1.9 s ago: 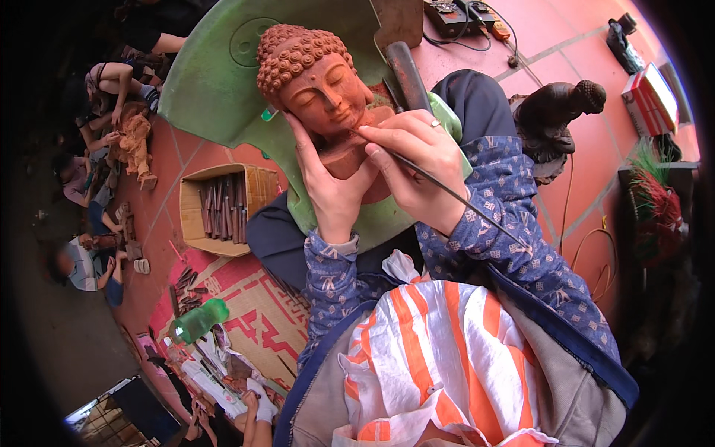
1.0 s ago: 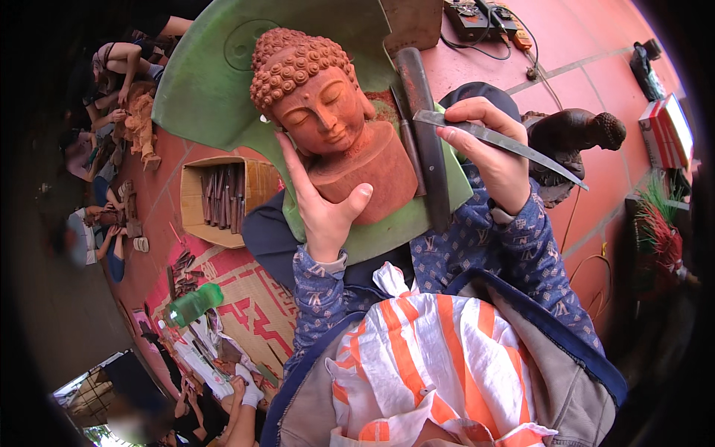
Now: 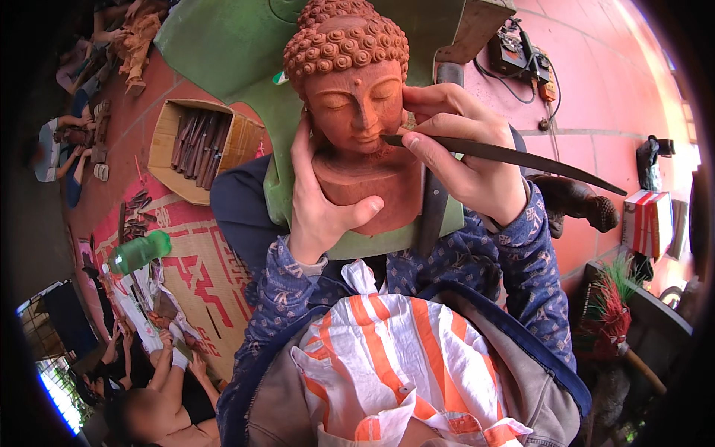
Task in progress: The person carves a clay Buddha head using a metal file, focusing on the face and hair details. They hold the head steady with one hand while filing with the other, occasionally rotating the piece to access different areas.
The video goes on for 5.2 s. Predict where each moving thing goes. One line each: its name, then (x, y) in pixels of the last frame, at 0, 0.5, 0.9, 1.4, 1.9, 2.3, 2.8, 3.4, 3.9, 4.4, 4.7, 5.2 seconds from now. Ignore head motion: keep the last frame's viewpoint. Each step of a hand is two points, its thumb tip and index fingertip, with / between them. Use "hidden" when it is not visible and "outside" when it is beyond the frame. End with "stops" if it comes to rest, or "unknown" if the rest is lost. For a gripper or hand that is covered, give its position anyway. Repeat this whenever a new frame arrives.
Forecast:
reddish-brown Buddha head: (355, 106) (355, 106) (360, 101) (369, 101) (371, 99) (371, 102) (358, 99) stops
long flat tapered metal file: (505, 155) (509, 147) (504, 154) (506, 124) (505, 125) (506, 132) (509, 134) (507, 130) (507, 129) (504, 135) (507, 142) (502, 143)
left hand: (384, 202)/(307, 112) (383, 201)/(307, 113) (387, 201)/(309, 114) (396, 191)/(318, 111) (397, 186)/(320, 108) (396, 188)/(319, 108) (385, 190)/(310, 107) stops
right hand: (407, 142)/(408, 128) (406, 141)/(409, 126) (409, 144)/(413, 131) (425, 130)/(423, 130) (428, 125)/(426, 128) (428, 127)/(424, 128) (417, 129)/(417, 127) (408, 133)/(410, 122) (406, 134)/(407, 122) (405, 137)/(408, 125) (408, 135)/(411, 124) (408, 138)/(413, 128)

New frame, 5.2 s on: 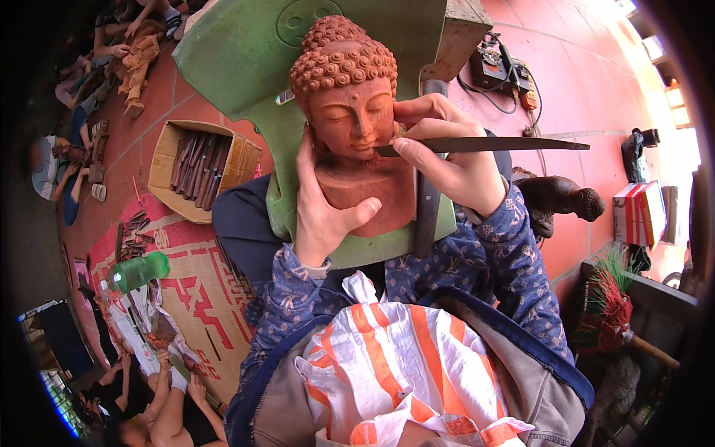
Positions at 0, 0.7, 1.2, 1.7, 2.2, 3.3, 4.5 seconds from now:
long flat tapered metal file: (483, 144) (478, 154) (479, 158) (475, 154) (463, 158) (459, 163) (510, 175)
right hand: (399, 146)/(403, 138) (402, 145)/(403, 140) (404, 146)/(402, 141) (406, 147)/(402, 142) (404, 152)/(396, 146) (400, 151)/(394, 149) (486, 150)/(479, 155)

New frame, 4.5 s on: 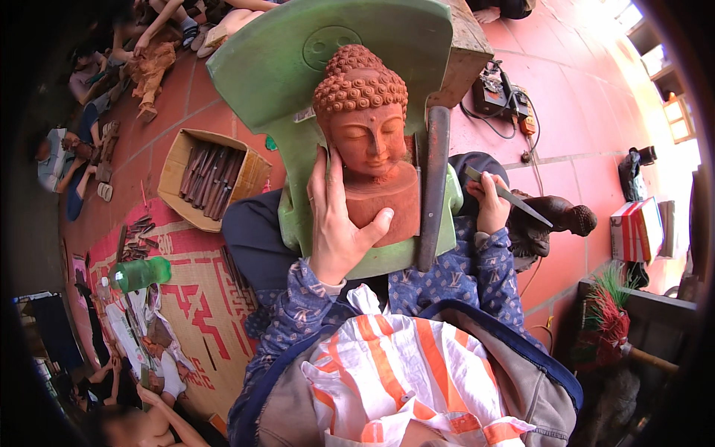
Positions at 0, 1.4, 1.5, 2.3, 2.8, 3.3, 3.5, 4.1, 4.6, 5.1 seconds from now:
long flat tapered metal file: (508, 197) (478, 194) (473, 197) (492, 164) (474, 166) (471, 153) (467, 155) (465, 161) (466, 151) (467, 141)
left hand: (390, 211)/(330, 149) (402, 205)/(320, 124) (403, 204)/(320, 123) (401, 206)/(318, 125) (398, 206)/(315, 128) (389, 205)/(314, 128) (398, 207)/(313, 130) (399, 208)/(311, 130) stops
right hand: (486, 173)/(479, 178) (407, 148)/(407, 144) (403, 150)/(405, 145) (420, 136)/(414, 134) (412, 143)/(403, 137) (423, 136)/(404, 131) (419, 135)/(401, 132) (415, 141)/(399, 134) (422, 132)/(400, 128) (417, 129)/(397, 127)

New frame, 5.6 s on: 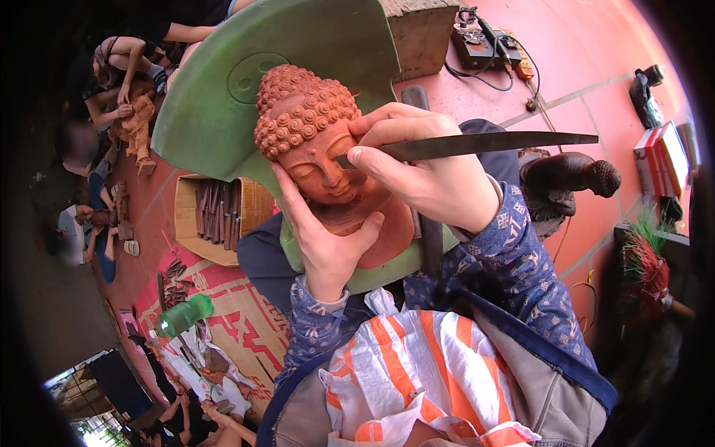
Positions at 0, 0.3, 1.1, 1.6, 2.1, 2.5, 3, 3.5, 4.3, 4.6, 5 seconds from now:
long flat tapered metal file: (466, 144) (469, 116) (456, 80) (453, 82) (434, 43) (444, 60) (445, 72) (449, 70) (472, 148) (470, 120) (457, 89)
left hand: (383, 215)/(274, 165) (386, 213)/(276, 160) (389, 199)/(280, 151) stops
right hand: (358, 154)/(358, 144) (358, 146)/(365, 142) (348, 142)/(368, 143) (348, 145)/(368, 142) (357, 114)/(368, 115) (364, 110)/(369, 111) (347, 132)/(354, 122) (369, 108)/(365, 112) (350, 151)/(350, 145) (354, 145)/(362, 136) (349, 138)/(358, 133)

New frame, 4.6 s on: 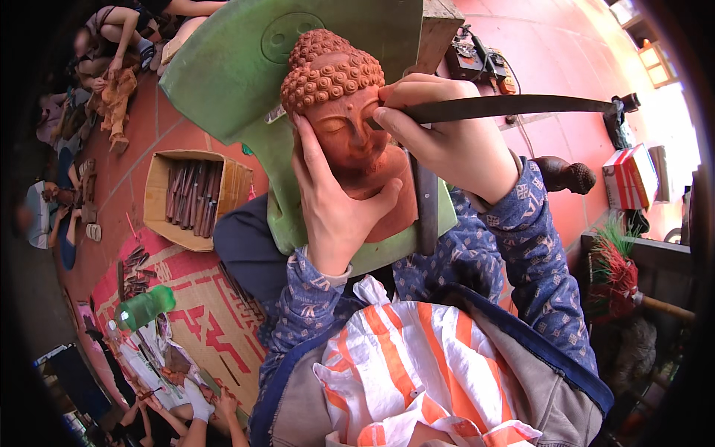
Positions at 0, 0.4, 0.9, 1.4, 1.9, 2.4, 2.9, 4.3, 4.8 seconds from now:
long flat tapered metal file: (492, 106) (485, 79) (485, 84) (484, 151) (469, 174) (490, 140) (480, 136) (475, 66) (467, 66)
right hand: (383, 114)/(389, 109) (381, 105)/(386, 105) (390, 106)/(392, 111) (394, 112)/(394, 112) (378, 126)/(381, 121) (393, 113)/(390, 111) (383, 119)/(386, 113) (395, 100)/(395, 92) (396, 93)/(392, 91)

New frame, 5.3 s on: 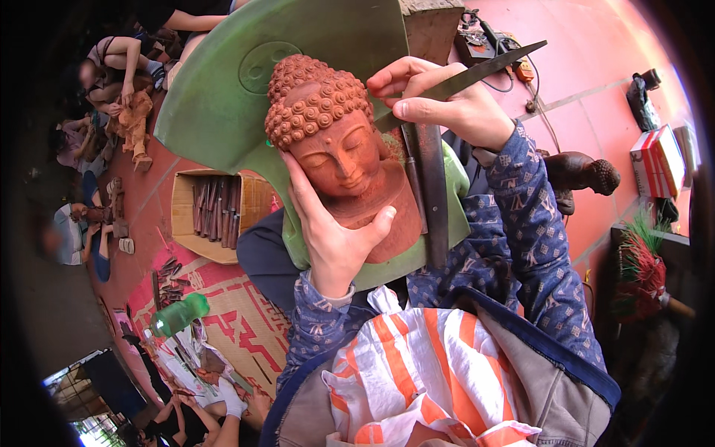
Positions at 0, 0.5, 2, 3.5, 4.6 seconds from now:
long flat tapered metal file: (461, 80) (463, 85) (457, 96) (453, 124) (456, 144)
left hand: (392, 209)/(285, 154) (382, 220)/(283, 152) (393, 210)/(284, 151) (390, 209)/(286, 150) unknown
right hand: (398, 112)/(391, 112) (396, 127)/(395, 127) (390, 126)/(385, 127) (392, 132)/(387, 142) (393, 137)/(384, 147)

